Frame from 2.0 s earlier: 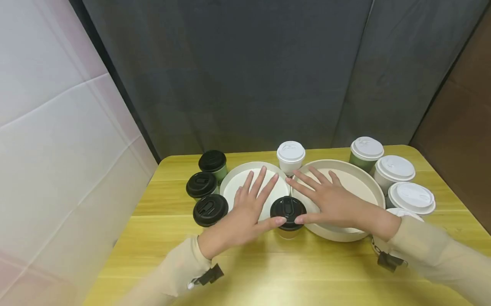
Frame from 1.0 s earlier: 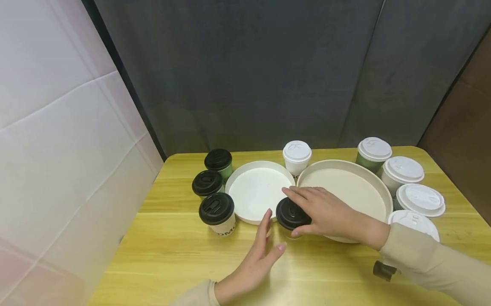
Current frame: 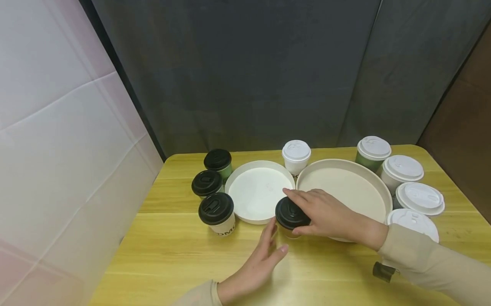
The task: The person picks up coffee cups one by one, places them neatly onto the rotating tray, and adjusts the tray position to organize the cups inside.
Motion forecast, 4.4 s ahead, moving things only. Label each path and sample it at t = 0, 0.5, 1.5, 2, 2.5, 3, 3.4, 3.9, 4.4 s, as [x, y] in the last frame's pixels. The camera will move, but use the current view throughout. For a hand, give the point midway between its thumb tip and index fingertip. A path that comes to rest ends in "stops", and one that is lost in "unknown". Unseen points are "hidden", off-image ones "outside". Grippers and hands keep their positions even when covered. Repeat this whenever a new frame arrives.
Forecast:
brown paper cup with black lid: [292, 218] [293, 217] [272, 190] [265, 192] [265, 195] [265, 197] stops
left hand: [270, 227] [270, 226] [252, 205] [247, 205] [247, 208] [247, 208] [246, 209] stops
right hand: [278, 211] [277, 208] [258, 185] [252, 186] [252, 189] [251, 190] stops

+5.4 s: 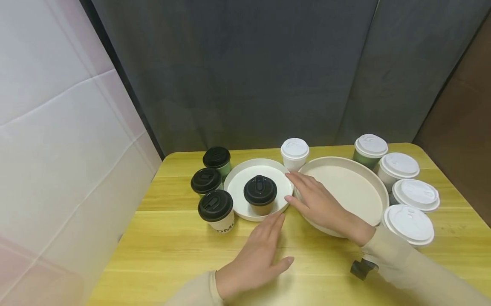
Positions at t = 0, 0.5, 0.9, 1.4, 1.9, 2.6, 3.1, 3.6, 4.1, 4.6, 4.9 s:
brown paper cup with black lid: [261, 196] [261, 196] [260, 196] [253, 196] [247, 194] [245, 191] [246, 191] [244, 190] [240, 187] [238, 182] [238, 180]
left hand: [277, 233] [279, 231] [276, 234] [266, 239] [258, 237] [253, 230] [270, 233] [274, 232] [265, 235] [256, 237] [252, 235]
right hand: [275, 184] [280, 201] unknown

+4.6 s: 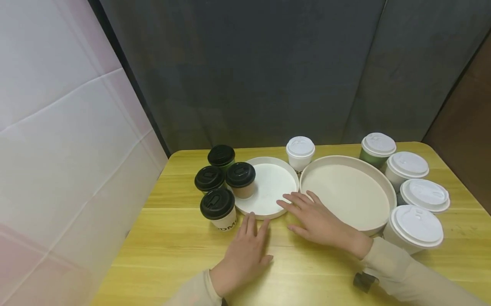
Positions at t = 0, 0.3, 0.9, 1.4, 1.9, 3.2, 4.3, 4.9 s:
white lettered cup with black lid: [220, 210] [220, 210] [220, 210] [220, 210] [222, 209] [222, 208] [235, 198] [245, 192]
left hand: [260, 235] [256, 234] [255, 230] [229, 198] [215, 196] [213, 196] [224, 188] [236, 183]

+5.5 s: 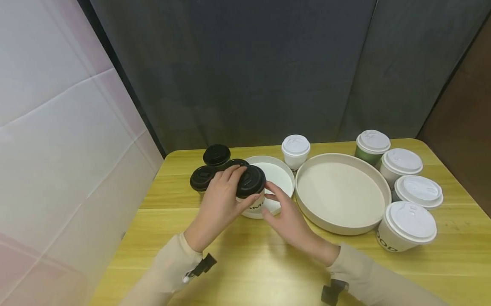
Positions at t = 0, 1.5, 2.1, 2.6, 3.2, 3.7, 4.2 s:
left hand: [241, 182] [245, 190] [245, 189] [244, 189] [252, 190] [271, 213] [276, 226]
right hand: [252, 193] [255, 199] [255, 199] [256, 199] [264, 196] [277, 195] [280, 204]

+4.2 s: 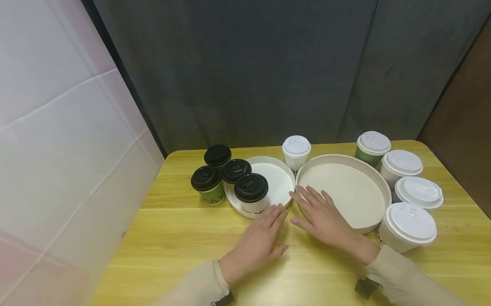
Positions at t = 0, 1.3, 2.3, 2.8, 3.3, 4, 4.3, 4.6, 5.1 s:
brown paper cup with black lid: [237, 175] [241, 168] [248, 163] [252, 161] [257, 160] stops
white lettered cup with black lid: [252, 194] [241, 192] [235, 182] [234, 177] [235, 172] stops
left hand: [276, 226] [261, 228] [245, 224] [236, 221] [229, 217] [227, 215] [222, 207] [215, 195] [202, 177]
right hand: [280, 204] [274, 210] [267, 214] unknown

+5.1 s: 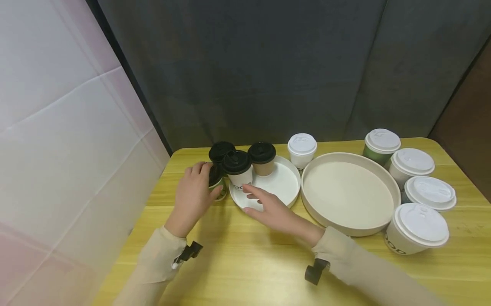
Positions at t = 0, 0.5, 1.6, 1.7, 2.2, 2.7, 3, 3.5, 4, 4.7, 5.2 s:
green paper cup with black lid: [212, 180] [213, 180] [212, 180] [212, 181] [211, 182] [212, 184] [215, 185] [227, 186] [240, 184] [252, 186] [252, 188]
left hand: [206, 175] [203, 170] [202, 170] [202, 170] [201, 170] [202, 173] [206, 174] [218, 175] [230, 176] [242, 180] [243, 181]
right hand: [233, 196] [220, 189] [214, 188] [214, 188] [213, 191] [214, 195] [218, 197] [231, 200] [243, 199] [254, 200] [254, 200]

